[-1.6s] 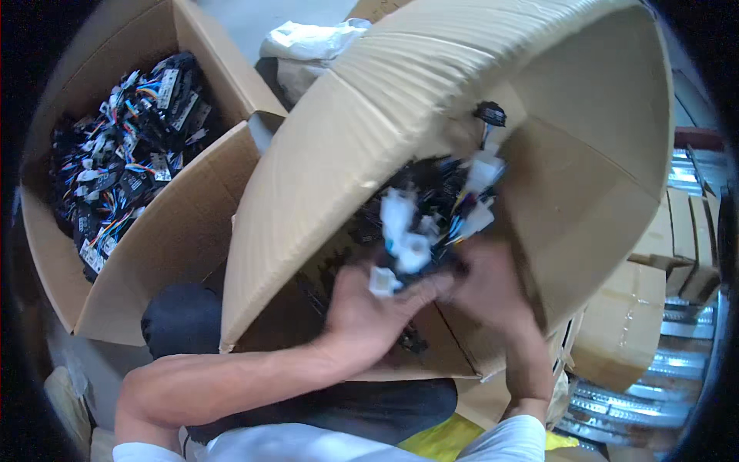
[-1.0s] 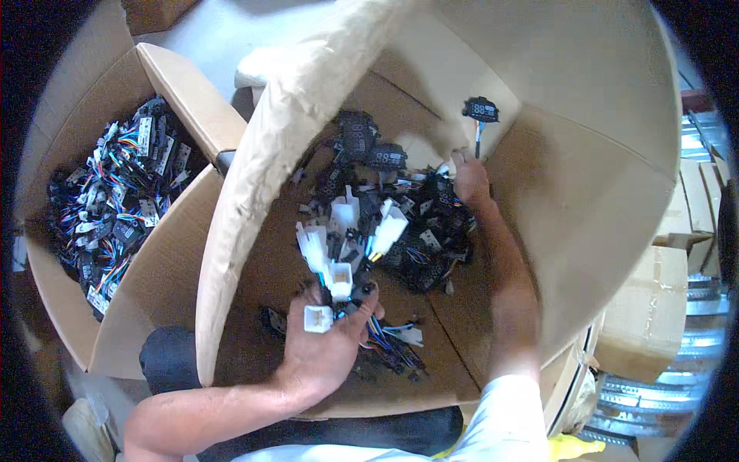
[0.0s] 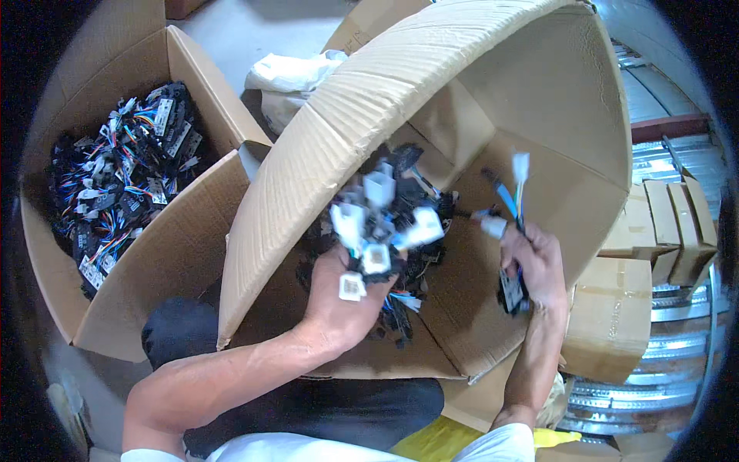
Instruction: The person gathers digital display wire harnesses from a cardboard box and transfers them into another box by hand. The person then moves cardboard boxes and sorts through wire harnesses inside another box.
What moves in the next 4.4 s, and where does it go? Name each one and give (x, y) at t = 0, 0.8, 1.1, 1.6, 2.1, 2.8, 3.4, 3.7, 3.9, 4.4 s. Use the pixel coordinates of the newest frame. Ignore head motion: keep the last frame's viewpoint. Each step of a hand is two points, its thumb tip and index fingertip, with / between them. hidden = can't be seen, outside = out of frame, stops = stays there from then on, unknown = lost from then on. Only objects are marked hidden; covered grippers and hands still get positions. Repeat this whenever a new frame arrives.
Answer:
bundle of display wire harnesses: (375, 237) (358, 252) (381, 257) (374, 246) (353, 246) (353, 239) (365, 255) (346, 244) (345, 245) (355, 247)
left hand: (403, 267)/(396, 253) (405, 277)/(383, 268) (413, 278)/(399, 274) (403, 275)/(387, 264) (386, 249)/(376, 259) (391, 256)/(368, 255) (401, 264)/(399, 270) (390, 253)/(379, 256) (371, 253)/(368, 254) (382, 253)/(376, 259)
right hand: (512, 239)/(506, 248) (440, 204)/(434, 189) (441, 214)/(438, 209) (420, 180)/(426, 167) (410, 233)/(409, 210) (443, 241)/(441, 232) (497, 218)/(487, 224) (382, 300)/(380, 272) (401, 311)/(392, 295) (424, 257)/(422, 253)

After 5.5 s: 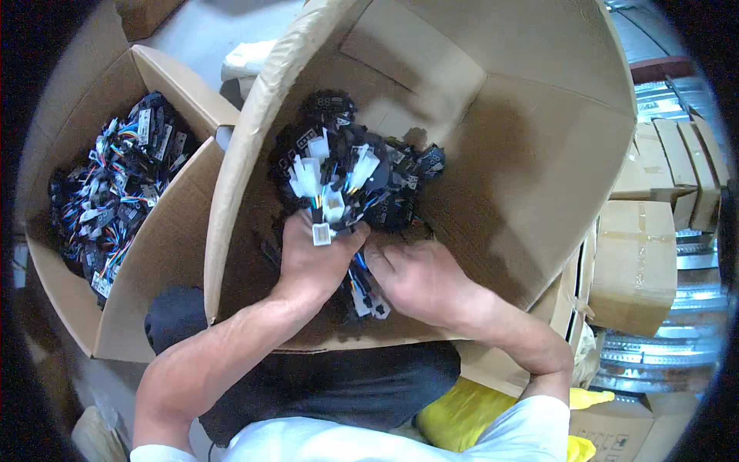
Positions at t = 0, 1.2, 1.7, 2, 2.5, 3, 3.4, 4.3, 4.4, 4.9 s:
bundle of display wire harnesses: (336, 208) (338, 195) (348, 191) (366, 224) (265, 235) (66, 90) (101, 132) stops
bundle of display wire harnesses: hidden hidden hidden hidden hidden hidden hidden (437, 188) (418, 205) (426, 354)
left hand: (366, 225)/(360, 215) (369, 215)/(359, 207) (382, 210)/(385, 187) (415, 266)/(432, 223) (326, 429)/(313, 329) (67, 121)/(65, 97) (109, 196)/(113, 173) (408, 245)/(386, 197) (418, 256)/(401, 223) (424, 364)/(433, 360)
right hand: (386, 279)/(379, 258) (431, 152)/(445, 164) (544, 188)/(534, 206) (469, 222)/(456, 215) (612, 370)/(568, 213) (396, 238)/(395, 226) (378, 215)/(380, 210) (431, 213)/(426, 197) (412, 234)/(402, 197) (361, 174)/(352, 151)

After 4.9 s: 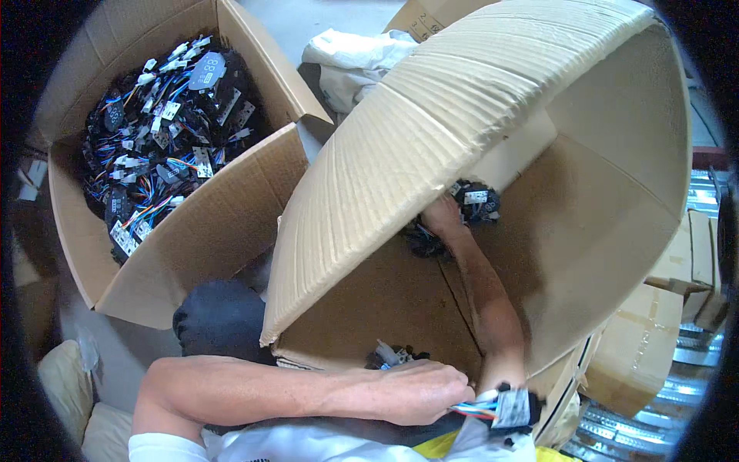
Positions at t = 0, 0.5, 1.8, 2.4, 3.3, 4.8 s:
bundle of display wire harnesses: (456, 398) (466, 368) (486, 326) (465, 274) (481, 298) (464, 284)
left hand: (453, 407)/(460, 404) (461, 380)/(457, 380) (478, 346)/(479, 331) (491, 292)/(486, 282) (486, 331)/(480, 298) (471, 318)/(471, 300)
right hand: (422, 202)/(419, 177) (426, 205)/(427, 195) (439, 185)/(440, 187) (463, 312)/(474, 303) (408, 216)/(409, 214) (454, 206)/(455, 189)

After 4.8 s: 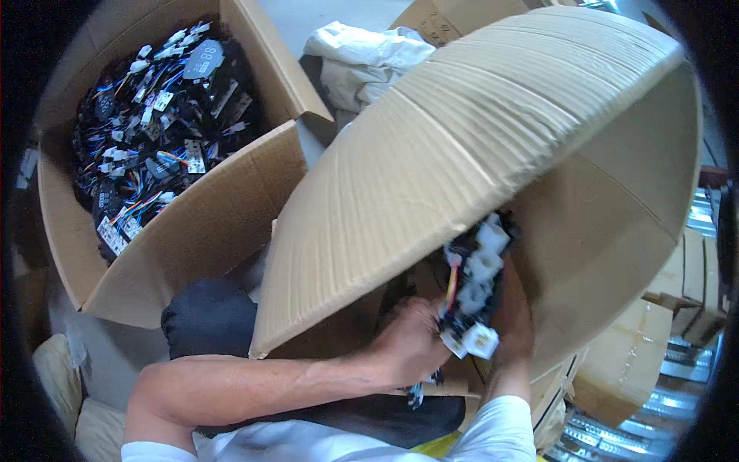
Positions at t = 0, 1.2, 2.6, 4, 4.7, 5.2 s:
bundle of display wire harnesses: (462, 300) (394, 248) (468, 272) (415, 247) (421, 238) (437, 260)
left hand: (468, 336)/(468, 317) (421, 272)/(423, 261) (468, 323)/(476, 310) (439, 274)/(432, 248) (438, 269)/(430, 256) (446, 286)/(444, 260)
right hand: (450, 211)/(451, 193) (471, 240)/(468, 238) (507, 317)/(515, 307) (439, 256)/(429, 237) (458, 218)/(458, 224) (482, 270)/(475, 257)

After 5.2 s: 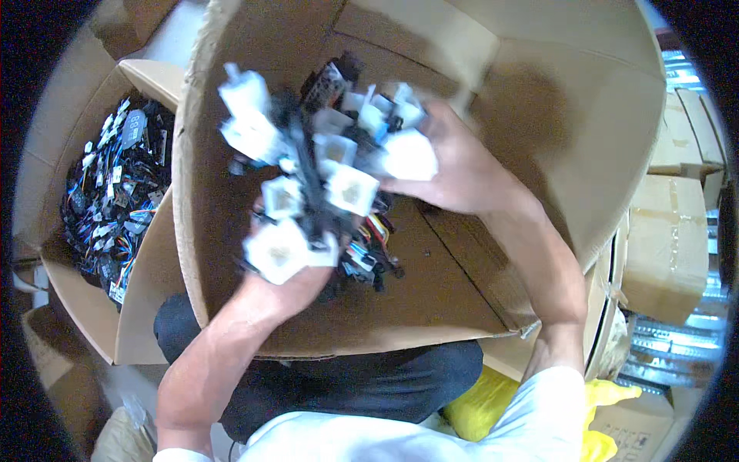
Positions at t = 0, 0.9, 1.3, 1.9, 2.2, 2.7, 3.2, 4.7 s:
bundle of display wire harnesses: (321, 185) (332, 170) (315, 184) (277, 179) (279, 192) (293, 192) (385, 231) (106, 206)
left hand: (358, 210)/(345, 184) (365, 198)/(346, 175) (364, 184)/(337, 169) (337, 186)/(302, 147) (329, 197)/(300, 163) (337, 202)/(327, 183) (380, 277)/(394, 251) (462, 391)/(447, 380)
right hand: (365, 173)/(359, 164) (452, 179)/(454, 178) (385, 182)/(408, 179) (345, 210)/(354, 206) (393, 144)/(388, 140) (390, 176)/(390, 168) (489, 251)/(486, 244) (410, 188)/(414, 183)

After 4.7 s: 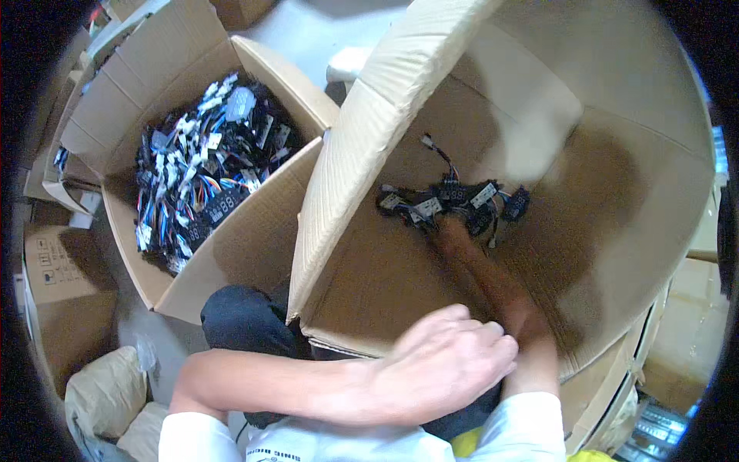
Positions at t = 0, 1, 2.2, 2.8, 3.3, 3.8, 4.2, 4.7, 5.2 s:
bundle of display wire harnesses: hidden (406, 299) (380, 236) (390, 228) (360, 233) (383, 214) (377, 217) (426, 227) (71, 144)
single display wire harness: hidden hidden (424, 197) (424, 197) (424, 197) (424, 197) (420, 177) (368, 133) hidden
left hand: (493, 382)/(484, 370) (455, 312)/(450, 294) (415, 216)/(420, 247) (414, 222)/(413, 219) (415, 217)/(405, 198) (413, 208)/(415, 202) (396, 200)/(397, 211) (444, 259)/(445, 232) (89, 107)/(99, 107)
right hand: (454, 226)/(458, 222) (379, 205)/(377, 190) (450, 203)/(450, 193) (477, 184)/(478, 179) (397, 201)/(398, 193) (457, 222)/(457, 214) (405, 185)/(417, 182) (455, 171)/(452, 168) (195, 17)/(191, 27)

